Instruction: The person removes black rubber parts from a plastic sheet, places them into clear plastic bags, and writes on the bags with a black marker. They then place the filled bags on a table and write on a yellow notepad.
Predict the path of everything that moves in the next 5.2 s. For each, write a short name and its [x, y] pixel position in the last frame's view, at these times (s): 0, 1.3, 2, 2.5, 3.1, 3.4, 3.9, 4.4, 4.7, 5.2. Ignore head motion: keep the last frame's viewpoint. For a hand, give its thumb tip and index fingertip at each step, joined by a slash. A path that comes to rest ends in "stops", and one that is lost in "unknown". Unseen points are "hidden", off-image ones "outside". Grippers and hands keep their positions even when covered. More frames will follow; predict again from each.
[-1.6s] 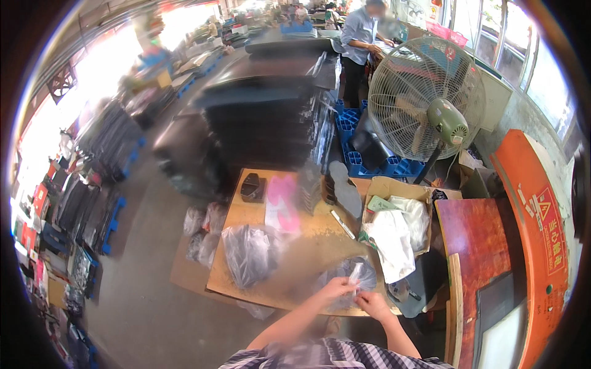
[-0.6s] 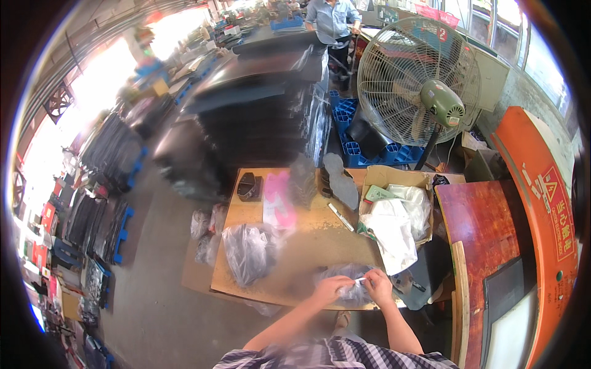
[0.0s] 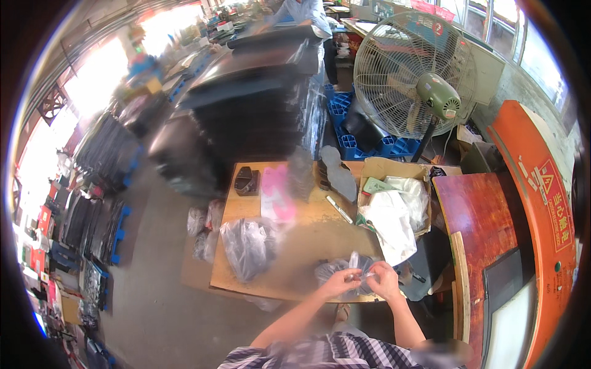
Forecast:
clear plastic bag filled with black parts: [344, 275] [346, 280] [329, 276] [244, 245] [252, 243] stops
black rubber sheet: [416, 271] [416, 271] [416, 271] [416, 271] [425, 267] [430, 264] [436, 269] [437, 294] [456, 321] [500, 334]
small grey plate with holes: [404, 273] [404, 273] [404, 273] [404, 273] [404, 273] [404, 273] [398, 278] [396, 268] [396, 263] [396, 263]
left hand: [363, 281]/[363, 281] [354, 272]/[356, 268] [317, 302]/[306, 285] [253, 267]/[240, 256] [338, 288]/[339, 284] [385, 287]/[387, 283] [394, 269]/[399, 263] [415, 267]/[417, 264] [392, 247]/[391, 243] [406, 247]/[406, 241]
right hand: [368, 277]/[370, 273] [363, 278]/[358, 277] [339, 254]/[335, 255] [293, 277]/[292, 269] [430, 291]/[437, 291] [427, 291]/[426, 295] [435, 294]/[435, 293] [440, 319]/[439, 314] [467, 353]/[469, 347] [487, 350]/[482, 350]

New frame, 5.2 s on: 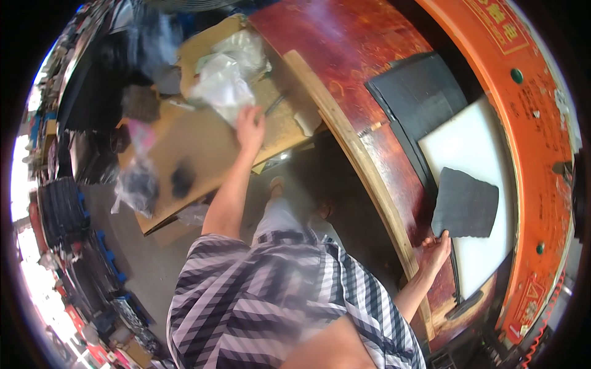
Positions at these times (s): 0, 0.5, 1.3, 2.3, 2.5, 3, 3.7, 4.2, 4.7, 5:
black rubber sheet: [465, 205] [472, 191] stops
black marker: [274, 103] [274, 103] hidden [282, 97] [279, 111] [476, 171] [472, 171] [429, 177] [375, 189] [386, 173]
empty clear plastic bag: hidden [245, 103] [294, 123] [453, 201] [444, 183] [434, 177] [430, 166] stops
left hand: [260, 115]/[257, 109] [234, 99]/[233, 98] [245, 96]/[246, 90] [277, 108]/[276, 101] [276, 113]/[272, 103] [456, 167]/[462, 162] [462, 178]/[464, 170] [417, 185]/[416, 175] [307, 157]/[310, 150] [236, 171]/[237, 173]
right hand: [448, 231]/[440, 230] [307, 144]/[307, 151] [261, 77]/[257, 84] [488, 213]/[485, 214] [491, 199]/[502, 196] [485, 206]/[493, 199] [481, 233]/[485, 230] [449, 182]/[446, 187] [382, 177]/[389, 179] [391, 167]/[397, 154]

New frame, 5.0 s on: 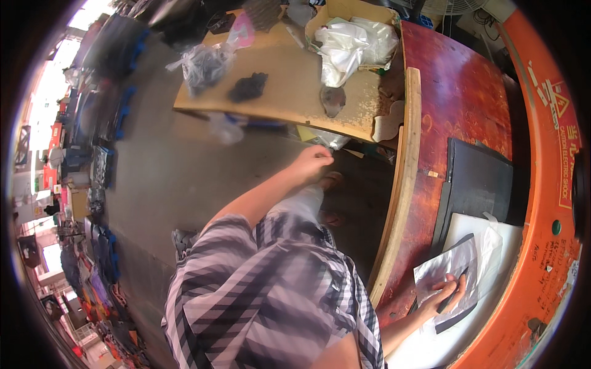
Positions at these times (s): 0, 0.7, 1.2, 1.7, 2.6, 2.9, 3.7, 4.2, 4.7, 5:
black marker: [452, 292] [426, 254] [284, 128] [287, 116] [271, 137] [343, 212] [477, 349] [481, 303] [472, 288] [475, 294]
yellow and white notepad: hidden hidden [249, 133] [249, 133] [246, 174] [269, 162] [497, 250] [493, 241] [475, 224] [466, 224]
left hand: [333, 159]/[331, 160] [232, 158]/[237, 158] [218, 191]/[220, 191] [250, 137]/[255, 140] [229, 175]/[237, 174] [237, 158]/[248, 144] [477, 281]/[475, 278] [453, 300]/[449, 301] [446, 243]/[462, 240] [437, 233]/[448, 232]
right hand: [453, 283]/[463, 276] [429, 238]/[441, 235] [280, 128]/[278, 118] [283, 116]/[284, 105] [267, 138]/[271, 127] [334, 195]/[349, 189] [485, 343]/[491, 336] [489, 299]/[490, 288] [480, 267]/[477, 270] [483, 278]/[478, 279]

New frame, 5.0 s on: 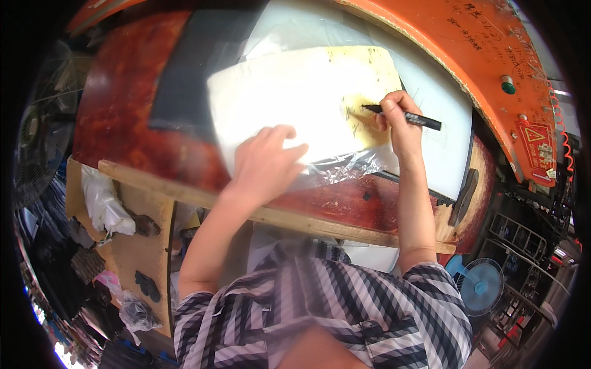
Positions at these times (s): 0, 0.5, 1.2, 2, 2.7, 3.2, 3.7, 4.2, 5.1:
black marker: [404, 116] [379, 123] [353, 131] [353, 132] [351, 136] [372, 129] [365, 130] [366, 133] [372, 131]
yellow and white notepad: [305, 109] [286, 138] [282, 142] stops
left hand: [299, 166]/[301, 151] [306, 149]/[313, 137] [298, 142]/[301, 141] [298, 142]/[294, 147] [295, 144]/[295, 146] [295, 142]/[297, 143] [297, 142]/[301, 138] stops
right hand: [384, 99]/[384, 105] [350, 107]/[356, 114] [326, 123]/[335, 129] [326, 122]/[338, 130] [326, 126]/[339, 134] [351, 113]/[357, 128] [339, 122]/[349, 129] [344, 123]/[354, 131] [350, 118]/[361, 128]

